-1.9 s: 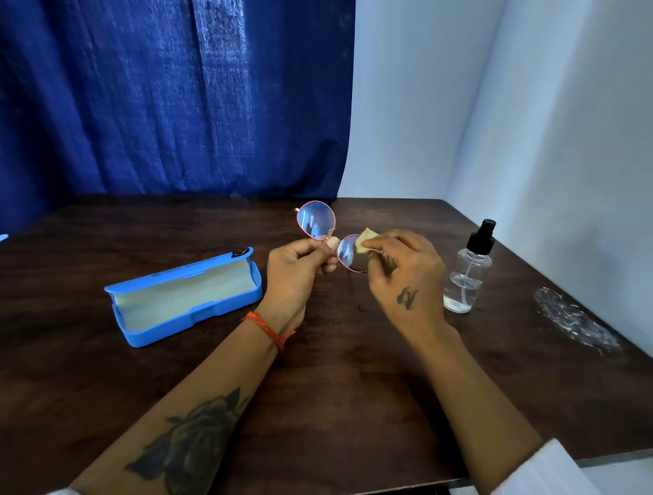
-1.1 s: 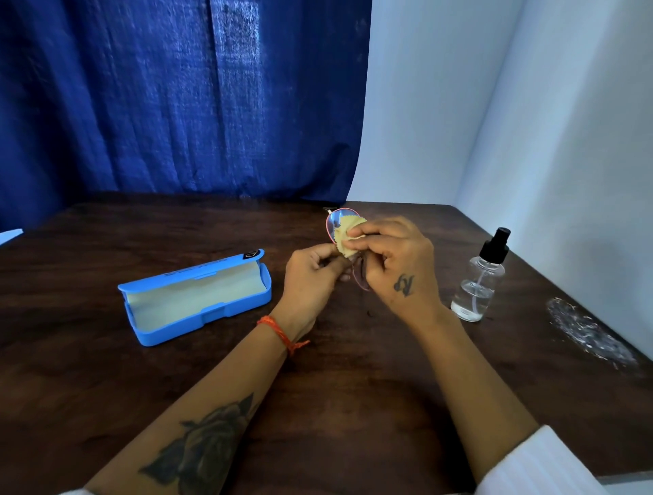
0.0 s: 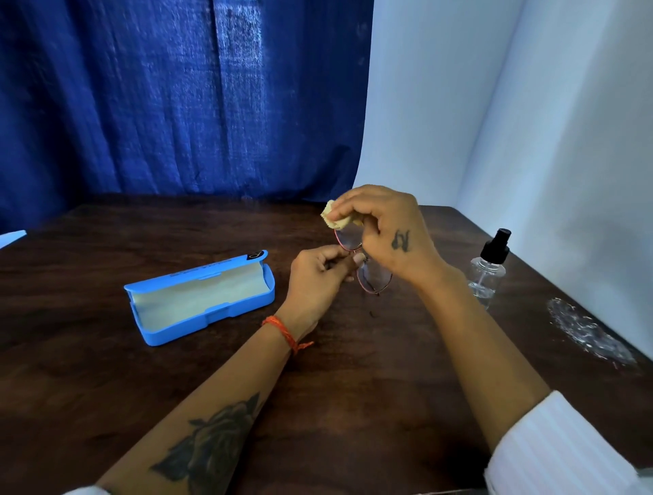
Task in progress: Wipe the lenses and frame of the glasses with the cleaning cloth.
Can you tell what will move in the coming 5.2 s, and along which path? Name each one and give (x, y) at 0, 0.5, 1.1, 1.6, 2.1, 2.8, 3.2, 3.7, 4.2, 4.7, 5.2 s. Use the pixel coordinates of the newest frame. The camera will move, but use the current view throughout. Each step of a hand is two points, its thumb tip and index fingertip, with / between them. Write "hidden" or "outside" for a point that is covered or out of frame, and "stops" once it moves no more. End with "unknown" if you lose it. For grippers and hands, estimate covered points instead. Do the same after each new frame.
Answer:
pink-rimmed glasses: (361, 251) (356, 245) (351, 239) (346, 232) (345, 229) (353, 263) (348, 236) (337, 225) (331, 222) (329, 221) (322, 220)
yellow cleaning cloth: (334, 214) (367, 232) (376, 254) (360, 282) (380, 275) (325, 215) (339, 231) (386, 254) (372, 264) (385, 267) (419, 261)
left hand: (359, 254)/(367, 258) (354, 250)/(361, 251) (348, 244)/(355, 243) (346, 240)/(351, 234) (342, 235)/(347, 231) (346, 248)/(357, 254) (344, 243)/(358, 239) (333, 230)/(341, 225) (326, 225)/(334, 222) (325, 230)/(332, 223) (319, 230)/(326, 218)
right hand: (364, 217)/(332, 210) (372, 239)/(367, 221) (381, 243)/(371, 244) (358, 290)/(348, 269) (379, 276)/(368, 263) (341, 220)/(332, 213) (358, 244)/(339, 241) (387, 250)/(393, 240) (379, 268)/(376, 249) (395, 267)/(392, 252) (424, 262)/(427, 249)

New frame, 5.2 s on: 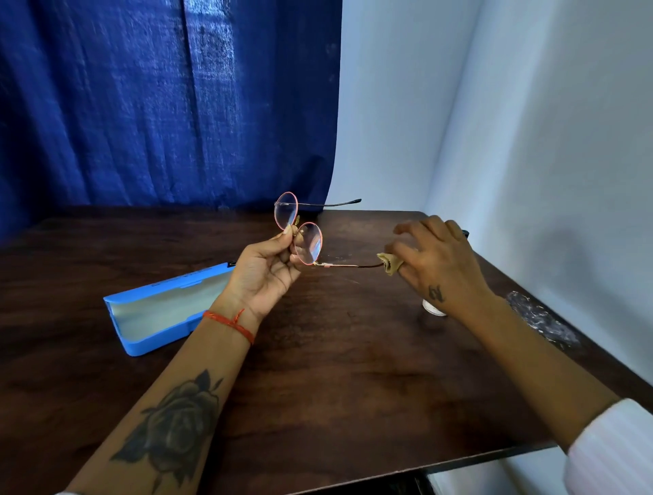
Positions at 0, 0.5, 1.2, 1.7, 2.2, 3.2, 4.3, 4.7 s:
pink-rimmed glasses: (299, 227) (321, 245) (320, 249) (317, 246) (317, 239) (324, 243) (347, 278) (338, 269)
yellow cleaning cloth: (391, 262) (373, 205) (344, 228) (380, 221) (389, 245) (347, 343) stops
left hand: (296, 236)/(303, 225) (313, 252)/(324, 252) (314, 257)/(324, 260) (308, 253)/(320, 254) (308, 244)/(320, 241) (318, 250)/(326, 244) (329, 274)/(336, 262) (321, 276)/(323, 271)
right hand: (395, 262)/(397, 251) (370, 200)/(371, 183) (338, 221)/(340, 211) (385, 217)/(379, 209) (384, 249)/(388, 235) (350, 269)/(349, 267) (377, 266)/(373, 261) (383, 258)/(367, 259)

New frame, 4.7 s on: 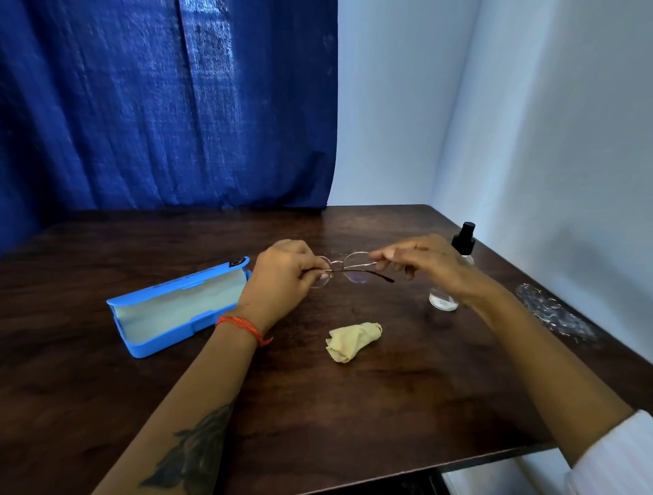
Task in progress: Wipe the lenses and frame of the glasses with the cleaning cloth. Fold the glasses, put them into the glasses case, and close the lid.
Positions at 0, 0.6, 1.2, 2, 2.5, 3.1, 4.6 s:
pink-rimmed glasses: (340, 266) (338, 265) (342, 284) (336, 292) stops
yellow cleaning cloth: (352, 341) (352, 341) (352, 341) (344, 344) (337, 319) (347, 328) (330, 338)
left hand: (323, 274)/(326, 268) (316, 276)/(321, 272) (313, 305)/(325, 297) (340, 350)/(344, 313) (310, 303)/(316, 302) (350, 350)/(347, 316) (315, 352)/(317, 332)
right hand: (386, 253)/(370, 254) (362, 275)/(368, 270) (364, 299)/(369, 298) (353, 342)/(341, 326) (350, 315)/(352, 311) (349, 319)/(345, 319) (353, 292)/(345, 277)

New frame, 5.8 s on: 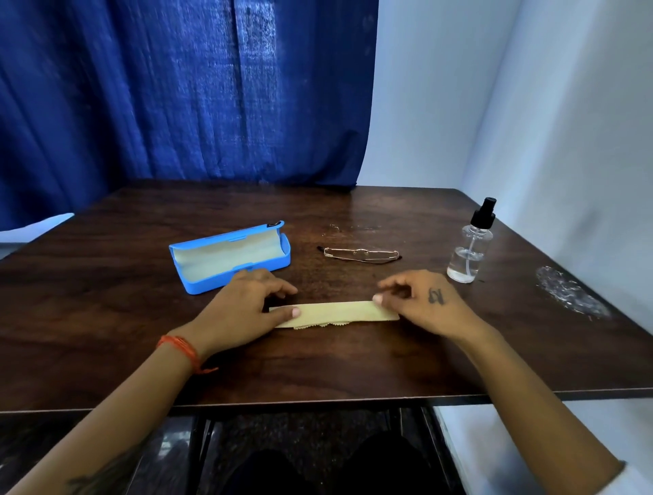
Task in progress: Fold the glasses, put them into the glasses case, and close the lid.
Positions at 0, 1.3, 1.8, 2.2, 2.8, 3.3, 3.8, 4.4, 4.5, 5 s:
pink-rimmed glasses: (360, 254) (360, 254) (360, 254) (360, 254) (360, 254) (360, 254) (353, 254) (299, 231) (291, 226) (236, 244)
yellow cleaning cloth: (335, 313) (236, 256) (238, 262) (230, 260) (245, 258) (240, 260) stops
blue glasses case: (231, 258) (231, 258) (231, 258) (231, 258) (237, 250) (241, 251) (242, 251) (240, 251) stops
left hand: (301, 311)/(300, 295) (186, 258)/(185, 254) (218, 273)/(217, 268) (221, 261)/(217, 242) (214, 211)/(196, 217) (218, 213)/(198, 217) (219, 214)/(202, 220) (214, 214)/(204, 226) stops
right hand: (373, 299)/(373, 288) (276, 244)/(278, 237) (255, 261)/(258, 250) (237, 280)/(236, 253) (227, 308)/(229, 262) (348, 261)/(347, 232) (363, 257)/(365, 254) (305, 228)/(303, 225) (300, 219)/(298, 216) (244, 235)/(242, 230)

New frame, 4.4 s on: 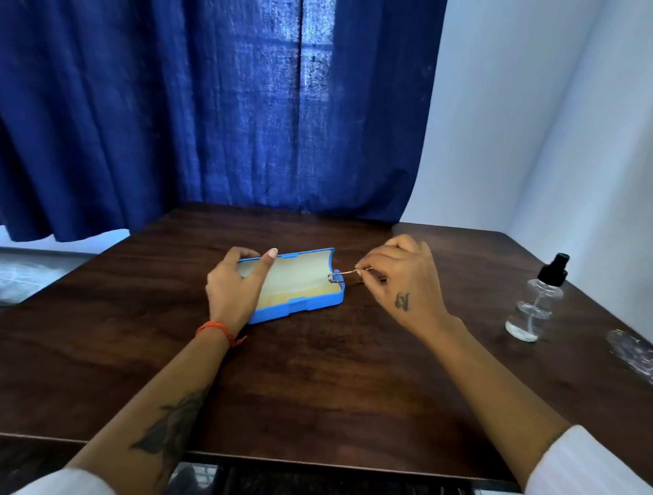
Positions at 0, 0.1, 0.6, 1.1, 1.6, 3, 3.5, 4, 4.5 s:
pink-rimmed glasses: (359, 274) (350, 267) (289, 280) (292, 293) (289, 298) hidden hidden hidden hidden
blue glasses case: (292, 286) (291, 285) (287, 287) (287, 286) (288, 288) (296, 302) (299, 299) (373, 293) (432, 304)
left hand: (273, 247)/(259, 257) (273, 247)/(260, 258) (271, 247)/(262, 259) (273, 247)/(262, 258) (273, 248)/(264, 259) (281, 299)/(286, 281) (268, 289)/(254, 264) (346, 283)/(336, 262) (403, 296)/(396, 277)
right hand: (362, 269)/(360, 266) (358, 260)/(356, 257) (299, 270)/(298, 266) (302, 284)/(300, 281) (303, 291)/(296, 287) (332, 288)/(338, 267) (330, 287)/(338, 267) (410, 279)/(418, 261) (465, 308)/(479, 292)

